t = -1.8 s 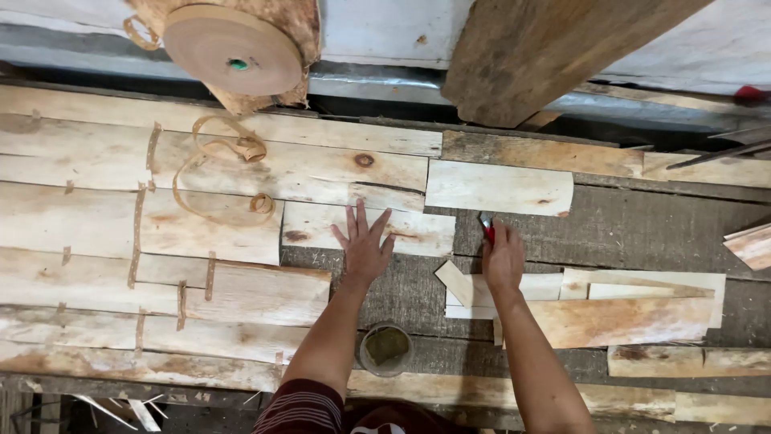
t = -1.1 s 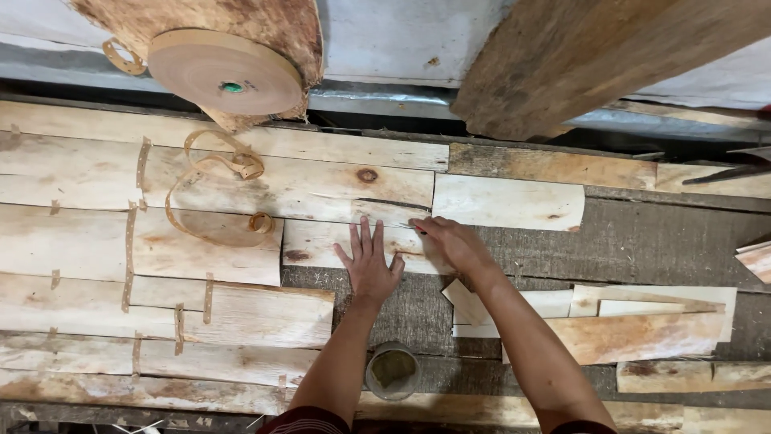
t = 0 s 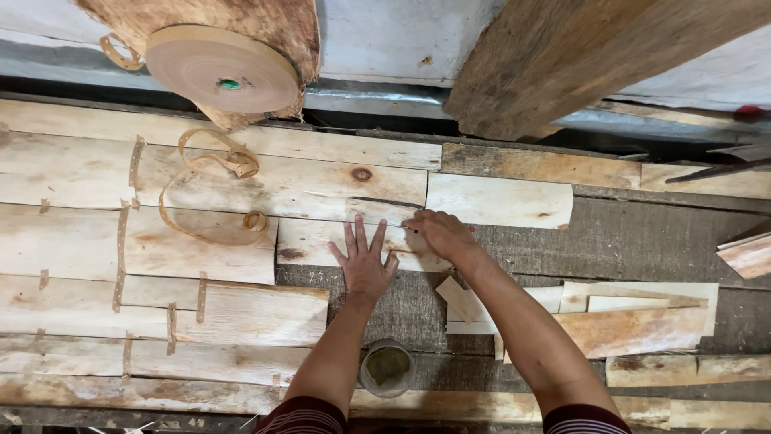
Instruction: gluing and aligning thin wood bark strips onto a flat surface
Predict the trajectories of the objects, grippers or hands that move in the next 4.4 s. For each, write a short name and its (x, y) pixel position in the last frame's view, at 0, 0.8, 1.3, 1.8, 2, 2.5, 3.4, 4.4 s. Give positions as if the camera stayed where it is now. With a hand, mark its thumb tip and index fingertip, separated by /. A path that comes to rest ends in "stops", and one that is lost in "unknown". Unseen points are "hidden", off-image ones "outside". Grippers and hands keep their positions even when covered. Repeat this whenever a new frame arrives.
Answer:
red utility knife: (425, 228) (435, 223) (440, 226) (450, 234) (447, 238) (436, 234) stops
right hand: (417, 243)/(403, 229) (421, 218)/(424, 227) (433, 221)/(426, 225) (455, 239)/(443, 229) (450, 244)/(441, 230) (432, 239)/(420, 227) (432, 232)/(418, 226) (438, 232)/(423, 226)

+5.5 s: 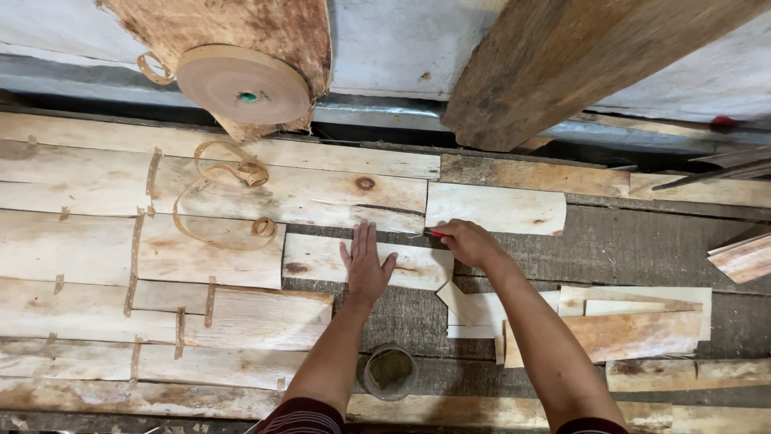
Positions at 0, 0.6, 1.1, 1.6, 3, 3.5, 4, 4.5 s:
red utility knife: (438, 235) (403, 236) (416, 234) (420, 234) (436, 236) (446, 237) (420, 236) (418, 236)
right hand: (444, 242)/(431, 236) (402, 241)/(387, 232) (409, 236)/(390, 234) (410, 236)/(395, 230) (440, 239)/(425, 236) (448, 241)/(438, 237) (417, 241)/(402, 235) (420, 239)/(406, 232)

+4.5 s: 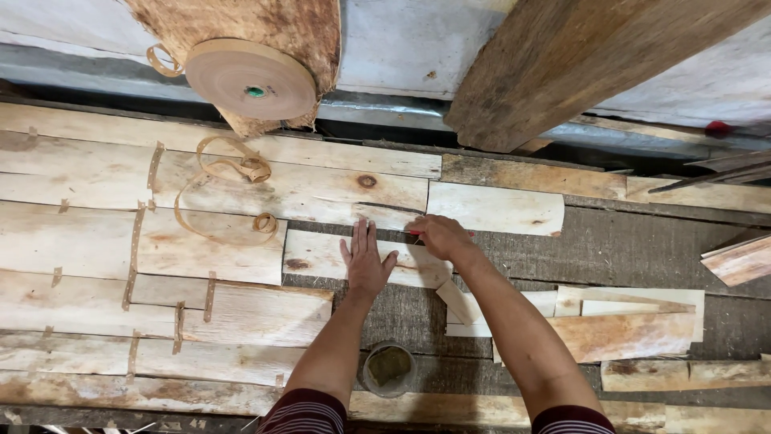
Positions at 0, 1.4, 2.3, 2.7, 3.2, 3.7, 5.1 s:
red utility knife: (419, 233) (441, 231) (483, 236) stops
right hand: (420, 237)/(407, 230) (444, 236)/(433, 231) (465, 237)/(464, 227) (434, 255)/(425, 242) (435, 245)/(424, 233) (431, 249)/(423, 234) (417, 229)/(408, 218)

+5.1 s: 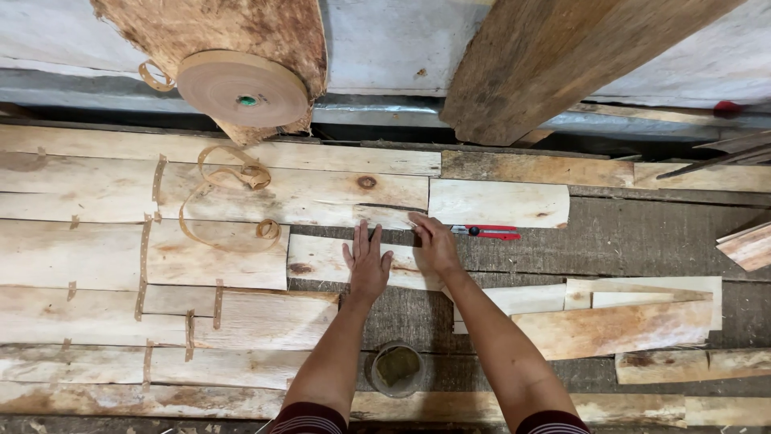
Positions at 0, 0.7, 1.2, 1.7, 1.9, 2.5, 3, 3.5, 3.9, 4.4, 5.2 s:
thin wood sliver: (412, 228) (402, 233) (419, 238) (418, 309) (408, 335) (411, 427) hidden hidden hidden hidden hidden
left hand: (390, 252)/(378, 226) (389, 253)/(377, 226) (387, 254)/(378, 225) (380, 282)/(387, 273) (380, 309)/(387, 301) (384, 357)/(386, 346) (381, 366)/(378, 354) (367, 324)/(358, 299) (355, 308)/(350, 281) (355, 299)/(346, 272) (358, 293)/(354, 263)
right hand: (418, 226)/(408, 215) (406, 236)/(400, 230) (423, 243)/(419, 240) (423, 315)/(419, 310) (412, 342)/(407, 334) (419, 430)/(406, 425) (423, 413)/(423, 402) (422, 341)/(422, 330) (420, 308)/(420, 289) (423, 278)/(432, 255) (416, 285)/(416, 243)

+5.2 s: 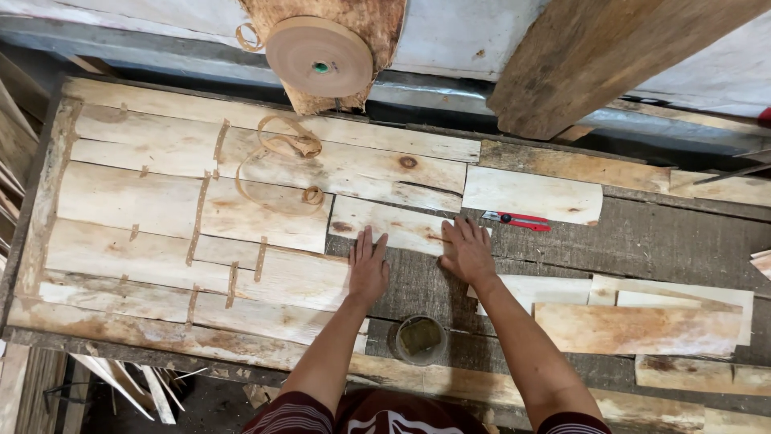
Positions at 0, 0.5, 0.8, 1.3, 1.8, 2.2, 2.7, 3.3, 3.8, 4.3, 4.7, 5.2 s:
left hand: (385, 262)/(384, 234) (386, 258)/(381, 229) (385, 259)/(381, 228) (376, 245)/(358, 219) (368, 238)/(347, 214) (369, 241)/(348, 215) (367, 241)/(348, 216) (366, 241)/(349, 216) (369, 239)/(350, 217) (342, 241)/(344, 217) stops
right hand: (441, 262)/(446, 222) (453, 252)/(476, 229) stops

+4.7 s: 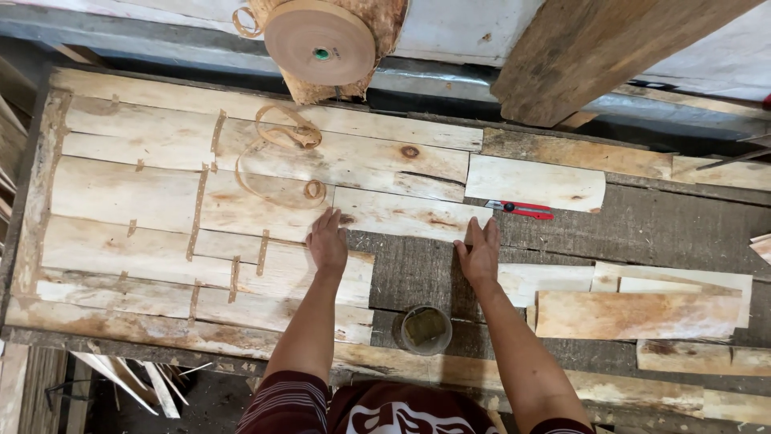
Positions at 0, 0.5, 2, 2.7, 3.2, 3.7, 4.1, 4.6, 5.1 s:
curled length of brown paper tape: (239, 176) (239, 176) (239, 176) (239, 176) (263, 187) (260, 200) (270, 197) (265, 204) (273, 210)
small coiled piece of brown tape: hidden hidden hidden hidden hidden hidden (368, 267) (396, 277) (394, 289)
left hand: (344, 233)/(338, 210) (345, 231)/(338, 211) (351, 239)/(345, 220) (324, 226)/(321, 207) (335, 230)/(342, 221) (357, 258)/(360, 249) (361, 262)/(362, 256) (315, 265)/(320, 254) (330, 263)/(332, 267)
right hand: (456, 242)/(474, 218) (456, 242)/(474, 218) (443, 251)/(448, 233) (422, 260)/(424, 254) (406, 260)/(406, 254) (366, 260)/(369, 256) (370, 256)/(371, 259) (396, 253)/(391, 261) (399, 272)/(395, 283)

